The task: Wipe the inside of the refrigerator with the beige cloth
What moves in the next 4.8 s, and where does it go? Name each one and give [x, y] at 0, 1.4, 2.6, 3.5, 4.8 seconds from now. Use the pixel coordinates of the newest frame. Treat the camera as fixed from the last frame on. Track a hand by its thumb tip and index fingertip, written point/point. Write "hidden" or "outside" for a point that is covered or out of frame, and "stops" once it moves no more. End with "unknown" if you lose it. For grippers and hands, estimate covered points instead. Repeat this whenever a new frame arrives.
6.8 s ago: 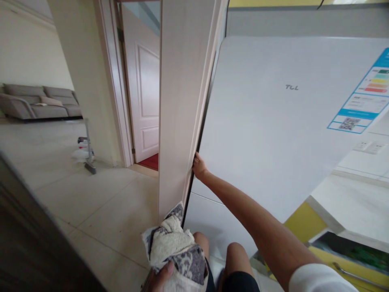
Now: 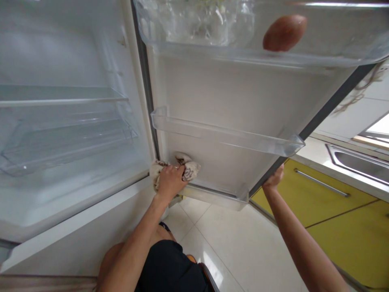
beige patterned cloth: [179, 169] [236, 216] [266, 229] [182, 151] [226, 184]
white upper refrigerator door: [234, 101] [222, 104] [219, 103] [232, 112] [229, 105]
left hand: [188, 175]/[183, 171] [260, 212]/[259, 208] [248, 211]/[253, 214] [178, 143]/[170, 140] [226, 189]/[224, 182]

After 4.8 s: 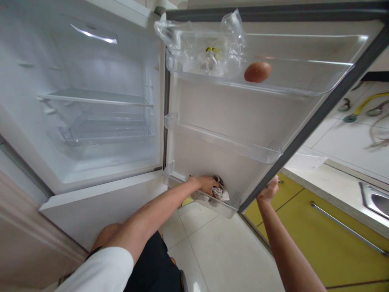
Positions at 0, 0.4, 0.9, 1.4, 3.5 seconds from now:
beige patterned cloth: [218, 191] [190, 174] [175, 151] [167, 143] [199, 168]
white upper refrigerator door: [234, 120] [232, 120] [235, 125] [237, 129] [233, 128]
left hand: [217, 195]/[216, 189] [185, 176]/[191, 175] [163, 142]/[163, 141] [160, 133]/[158, 131] [179, 155]/[180, 151]

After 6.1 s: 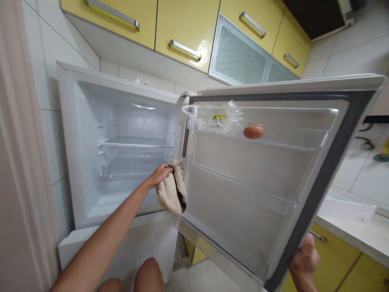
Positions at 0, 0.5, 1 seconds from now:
beige patterned cloth: [173, 188] [190, 130] [201, 151]
left hand: [172, 169]/[174, 170] [187, 141]/[188, 124] [199, 155]/[202, 145]

